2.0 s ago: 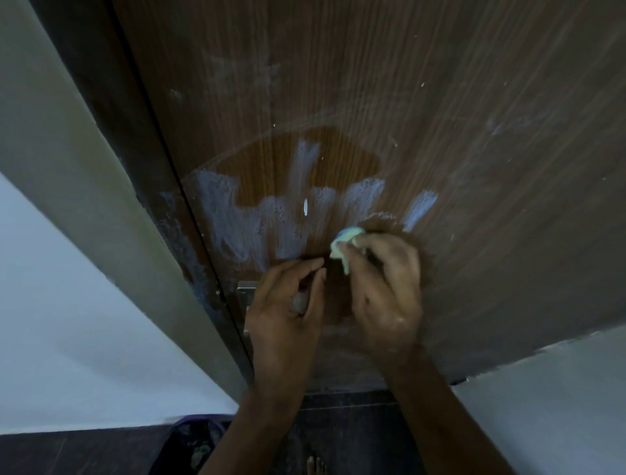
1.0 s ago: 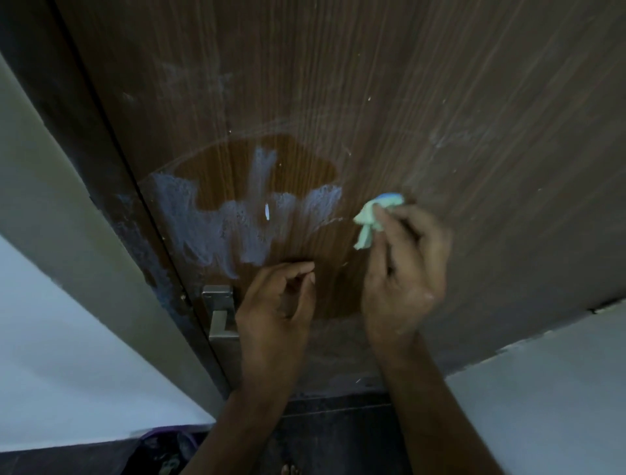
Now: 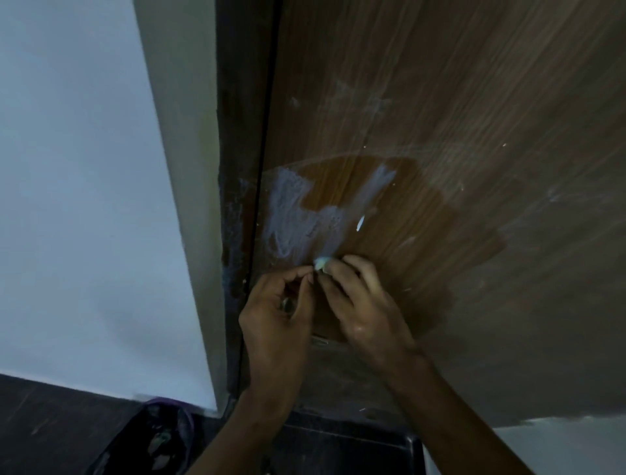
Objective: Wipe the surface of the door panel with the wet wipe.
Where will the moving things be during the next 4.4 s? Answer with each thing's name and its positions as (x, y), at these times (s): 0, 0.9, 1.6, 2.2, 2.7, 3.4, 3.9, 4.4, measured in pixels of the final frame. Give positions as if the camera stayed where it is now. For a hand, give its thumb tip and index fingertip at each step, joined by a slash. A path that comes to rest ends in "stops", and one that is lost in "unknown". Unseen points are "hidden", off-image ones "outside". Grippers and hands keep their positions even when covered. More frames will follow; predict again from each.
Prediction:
crumpled pale green wet wipe: (322, 263) (300, 258) (307, 184) (257, 246) (298, 272) (236, 240) (229, 271) (229, 276)
left hand: (308, 278)/(310, 266) (276, 271)/(275, 256) (258, 282)/(260, 261) (249, 289)/(254, 269) (250, 300)/(257, 286) (263, 305)/(259, 284) (235, 320)/(234, 297) (229, 305)/(237, 292)
right hand: (333, 281)/(324, 259) (310, 280)/(299, 260) (324, 201)/(317, 182) (271, 263)/(263, 246) (309, 292)/(299, 275) (255, 252)/(247, 238) (238, 285)/(239, 276) (234, 301)/(233, 291)

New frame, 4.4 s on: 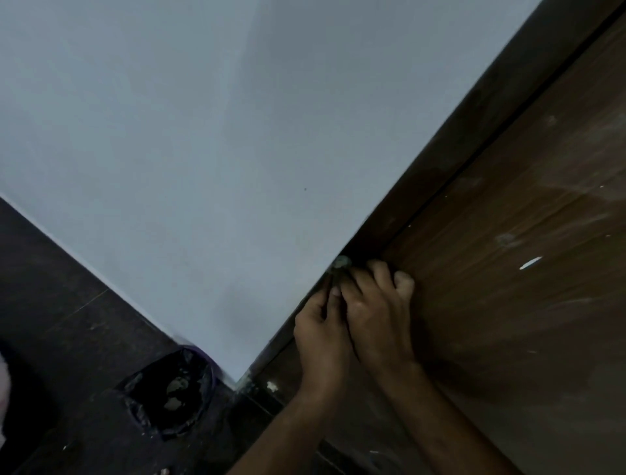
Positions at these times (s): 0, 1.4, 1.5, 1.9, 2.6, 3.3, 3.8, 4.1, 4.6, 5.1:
crumpled pale green wet wipe: (341, 263) (356, 284) (346, 295) (339, 304) (334, 285) (329, 300) (366, 273) (354, 282) (361, 294) (351, 310)
left hand: (336, 290)/(347, 281) (351, 303)/(351, 291) (338, 312)/(341, 299) (332, 316)/(335, 304) (333, 283)/(332, 288) (331, 302)/(332, 300) (367, 284)/(367, 270) (351, 295)/(349, 281) (355, 306)/(356, 293) (343, 321)/(346, 301)
right hand: (338, 288)/(340, 279) (398, 308)/(382, 297) (400, 310)/(386, 297) (400, 309)/(385, 298) (407, 315)/(391, 304) (403, 313)/(389, 302) (398, 307)/(383, 297) (421, 308)/(410, 295) (425, 321)/(414, 306) (417, 314)/(408, 299)

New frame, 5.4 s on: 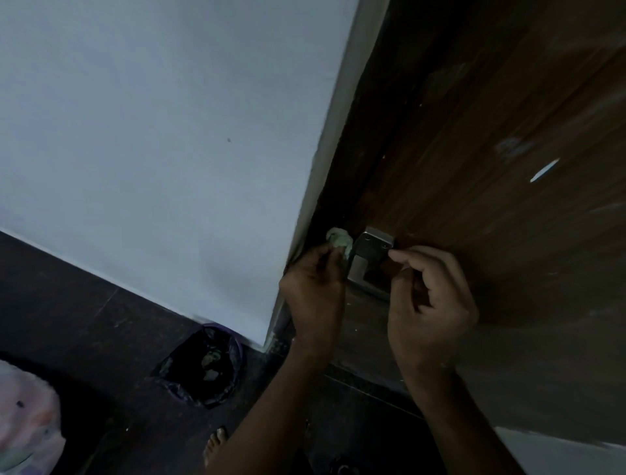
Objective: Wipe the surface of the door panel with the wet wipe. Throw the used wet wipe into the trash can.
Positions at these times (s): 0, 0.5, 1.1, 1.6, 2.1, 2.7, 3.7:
crumpled pale green wet wipe: (339, 241) (338, 237) (317, 251) hidden hidden (333, 331) hidden
left hand: (336, 253)/(334, 241) (337, 251)/(335, 243) (321, 262)/(323, 261) (383, 309)/(389, 315) (378, 314)/(385, 315) (332, 343)/(339, 346) (139, 415)/(146, 401)
right hand: (411, 264)/(397, 251) (410, 269)/(394, 258) (412, 275)/(396, 266) (381, 338)/(377, 335) (386, 333)/(386, 329) (331, 330)/(331, 324) (185, 389)/(199, 365)

